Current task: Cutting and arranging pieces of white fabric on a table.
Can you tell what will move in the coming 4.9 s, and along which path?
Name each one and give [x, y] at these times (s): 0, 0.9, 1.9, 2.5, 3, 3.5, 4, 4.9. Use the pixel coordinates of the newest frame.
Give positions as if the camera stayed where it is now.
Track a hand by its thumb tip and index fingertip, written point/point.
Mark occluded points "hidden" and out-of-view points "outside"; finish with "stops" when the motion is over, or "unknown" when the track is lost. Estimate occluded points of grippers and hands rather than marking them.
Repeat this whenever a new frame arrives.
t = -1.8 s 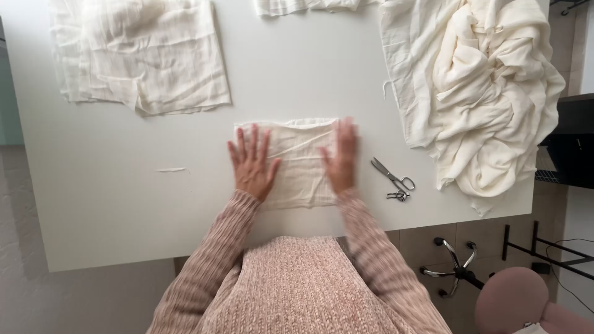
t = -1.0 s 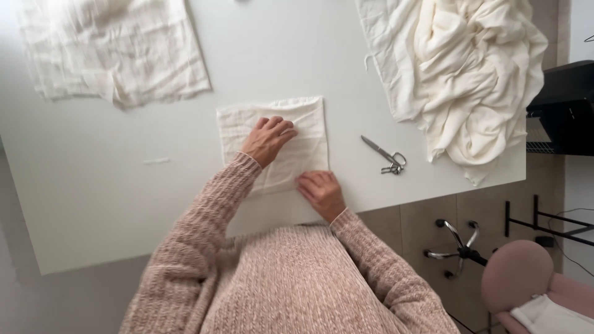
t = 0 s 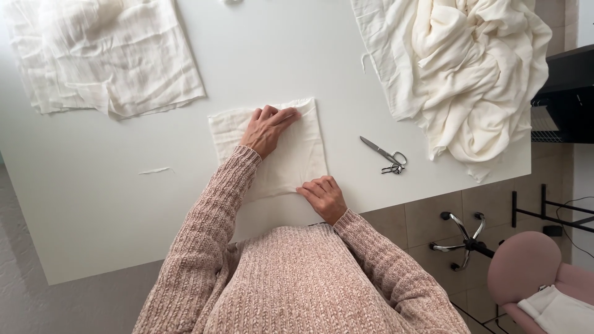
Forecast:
white fabric square: [277, 153] [274, 151] [271, 142] [276, 157] [271, 157] [299, 180] [302, 182] [305, 182]
metal scissors: [386, 155] [386, 155] [386, 155] [378, 149] [378, 146] [358, 250] [349, 240] [347, 229]
left hand: [280, 122]/[297, 114] [280, 122]/[295, 115] [272, 133]/[270, 112] [267, 155]/[256, 129] [317, 173]/[321, 147] [342, 185]/[344, 162] stops
right hand: [301, 189]/[298, 189] [288, 188]/[286, 186] [273, 130]/[282, 104] [368, 151]/[381, 136] [381, 162]/[384, 155] [351, 265]/[344, 240] [350, 253]/[333, 249] [348, 240]/[327, 238]

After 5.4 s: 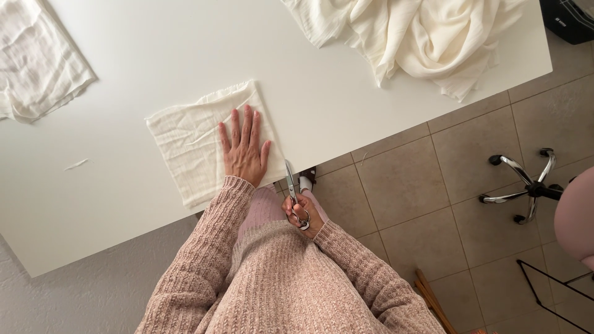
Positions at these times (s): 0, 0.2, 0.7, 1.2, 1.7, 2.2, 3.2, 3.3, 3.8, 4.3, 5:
white fabric square: [213, 144] [214, 146] [217, 155] [220, 161] [224, 165] [223, 165] [226, 167] [226, 167] [230, 168] stops
metal scissors: [291, 189] [288, 192] [290, 191] [288, 193] [289, 193] [288, 191] [289, 188] [289, 188] [291, 185] [291, 177] [290, 168]
left hand: [269, 140]/[257, 112] [271, 142]/[259, 114] [273, 153]/[264, 126] [274, 161]/[267, 134] [275, 168]/[268, 140] [275, 168]/[268, 141] [277, 176]/[271, 149] [278, 177]/[272, 150] [282, 187]/[276, 158] [282, 191]/[277, 160] [277, 191]/[274, 159]
right hand: [296, 204]/[289, 208] [300, 209]/[282, 212] [300, 206]/[284, 211] [300, 209]/[282, 215] [298, 209]/[287, 215] [297, 206]/[286, 214] [295, 205]/[288, 213] [293, 206]/[287, 213] [299, 200]/[286, 208] [301, 187]/[283, 197] [298, 180]/[285, 192]

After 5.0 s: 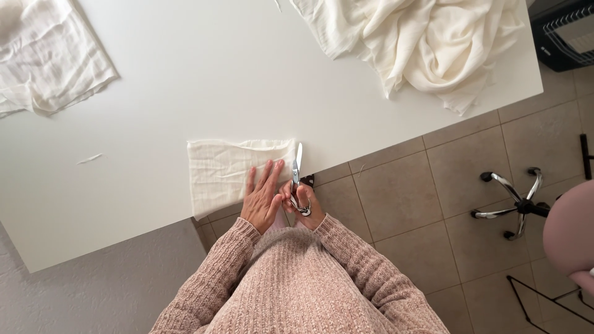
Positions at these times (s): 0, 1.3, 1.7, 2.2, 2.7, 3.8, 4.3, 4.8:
white fabric square: [239, 173] [192, 87] [215, 82] [203, 64] [226, 70] [195, 72] outside outside
metal scissors: [296, 173] [326, 92] [319, 78] stops
white fabric square: [48, 56] [48, 56] [48, 56] [48, 56] [48, 56] [48, 56] [29, 33] [14, 40]
left hand: [283, 195]/[280, 163] [223, 65]/[205, 40] [173, 86]/[149, 70] [148, 54]/[147, 43] [187, 28]/[187, 25] [98, 88]/[92, 79] [24, 88]/[10, 91] outside
right hand: [303, 185]/[288, 196] [330, 116]/[324, 84] [201, 162]/[206, 144] [223, 97]/[225, 96] [248, 56]/[254, 54] [170, 78]/[151, 49] outside [21, 95]/outside

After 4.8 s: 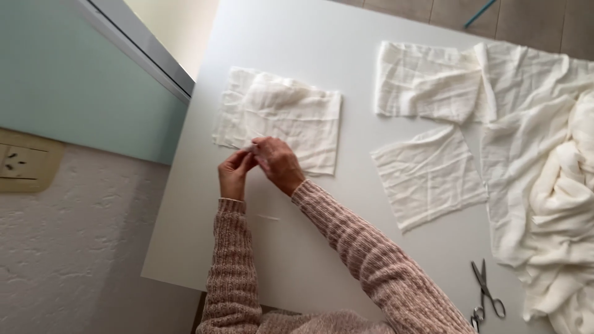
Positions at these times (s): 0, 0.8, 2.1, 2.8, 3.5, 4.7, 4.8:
white fabric square: [291, 128] [328, 236] [375, 331] [348, 323] [347, 318] [327, 271] [324, 271]
left hand: [251, 155]/[250, 149] [313, 243]/[285, 197] [371, 333]/[376, 314] [355, 295]/[361, 294] [355, 294]/[360, 294] [310, 266]/[318, 265] [296, 266]/[302, 262]
right hand: [253, 155]/[253, 142] [338, 202]/[335, 190] [375, 314]/[385, 318] [372, 323]/[374, 329] [368, 315]/[374, 324] [369, 281]/[378, 271] [375, 282]/[382, 279]

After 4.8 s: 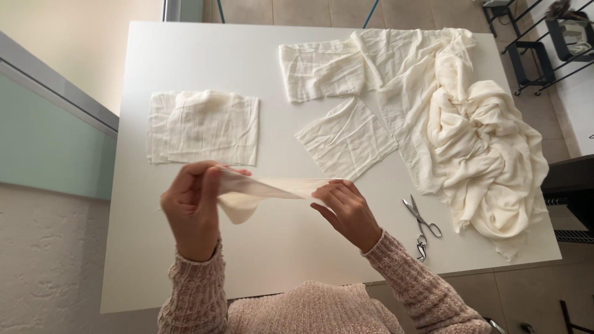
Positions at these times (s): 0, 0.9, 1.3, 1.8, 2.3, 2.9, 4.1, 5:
white fabric square: [260, 191] [253, 186] [271, 189] [277, 184] [291, 213] [290, 207] [290, 215] [285, 209]
left hand: [221, 164]/[227, 165] [158, 165]/[171, 161] [195, 157]/[204, 155] [216, 193]/[221, 193] [248, 244]/[249, 244] [283, 202]/[278, 183] [260, 190]/[259, 183] [276, 218]/[273, 199]
right hand: [311, 202]/[314, 196] [343, 174]/[351, 174] [349, 171]/[350, 170] [334, 199]/[331, 198] [342, 249]/[335, 246] [269, 212]/[273, 185] [329, 191]/[330, 182] [307, 206]/[304, 188]

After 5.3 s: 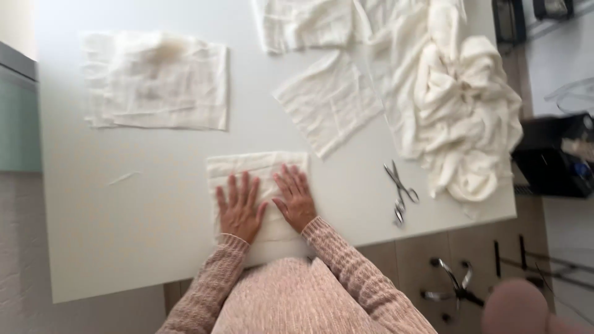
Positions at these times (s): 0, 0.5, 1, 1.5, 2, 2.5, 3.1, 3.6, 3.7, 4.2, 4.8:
metal scissors: [399, 186] [409, 186] [373, 248] [307, 286] [306, 277] [298, 271] stops
white fabric square: [263, 199] [261, 207] [260, 216] [259, 216] [262, 214] [262, 217] [262, 218] [262, 221] [263, 223] [265, 227] [271, 236]
left hand: [266, 200]/[257, 176] [259, 217]/[247, 194] [296, 220]/[297, 201] [302, 233]/[302, 213] [303, 234]/[302, 213] [302, 236]/[299, 215] [301, 237]/[297, 215] [299, 242]/[298, 220] [299, 245]/[299, 223] [299, 253]/[300, 230] [304, 266]/[304, 241]
right hand: [269, 196]/[273, 173] [408, 193]/[417, 189] [374, 257]/[364, 245] [313, 303]/[300, 298] [314, 293]/[298, 289] [309, 286]/[288, 283] [309, 283]/[293, 286] [309, 286]/[286, 288] [309, 284]/[286, 286] [305, 288]/[290, 291] [306, 287]/[288, 287]

